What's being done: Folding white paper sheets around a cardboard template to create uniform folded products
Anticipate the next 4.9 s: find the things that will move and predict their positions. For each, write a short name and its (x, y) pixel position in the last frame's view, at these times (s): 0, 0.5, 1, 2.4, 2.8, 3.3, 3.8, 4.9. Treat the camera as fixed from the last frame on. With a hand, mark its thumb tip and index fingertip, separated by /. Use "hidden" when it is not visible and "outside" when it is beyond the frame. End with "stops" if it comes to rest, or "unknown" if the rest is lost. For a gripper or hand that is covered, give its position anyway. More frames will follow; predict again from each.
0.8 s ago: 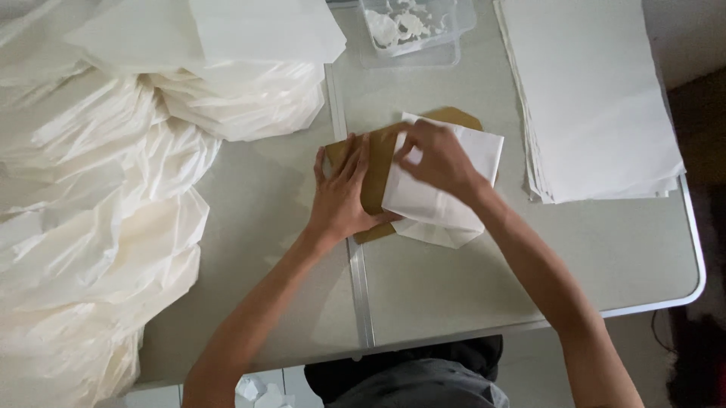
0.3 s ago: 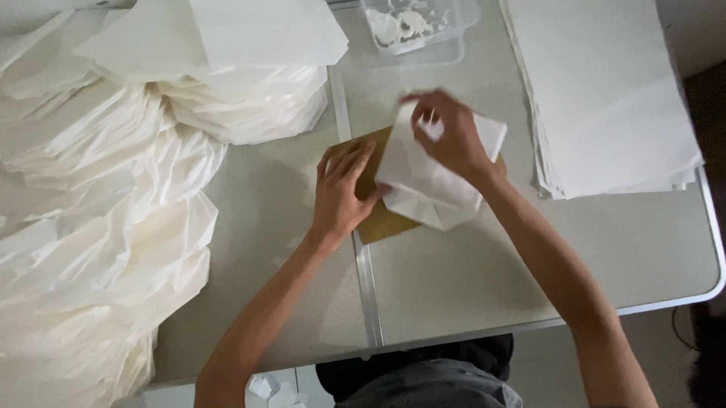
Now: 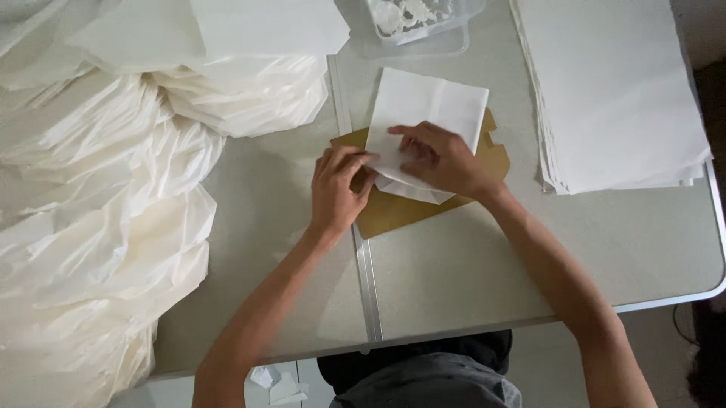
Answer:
folded white paper bag: (425, 134) (386, 135) (382, 136) (380, 136) (380, 137) (380, 140) (380, 136) (369, 139)
left hand: (377, 173)/(374, 160) (391, 200)/(404, 173) (415, 190)/(408, 173) (414, 185)/(406, 174) (415, 183)/(407, 174) (417, 181)/(410, 172) (412, 176)/(410, 163) (416, 192)/(414, 154)
right hand: (405, 167)/(394, 132) (479, 138)/(480, 121) (445, 177)/(446, 173) (446, 184)/(437, 173) (451, 186)/(439, 173) (459, 165)/(458, 157) (461, 157)/(457, 131) (442, 174)/(438, 152)

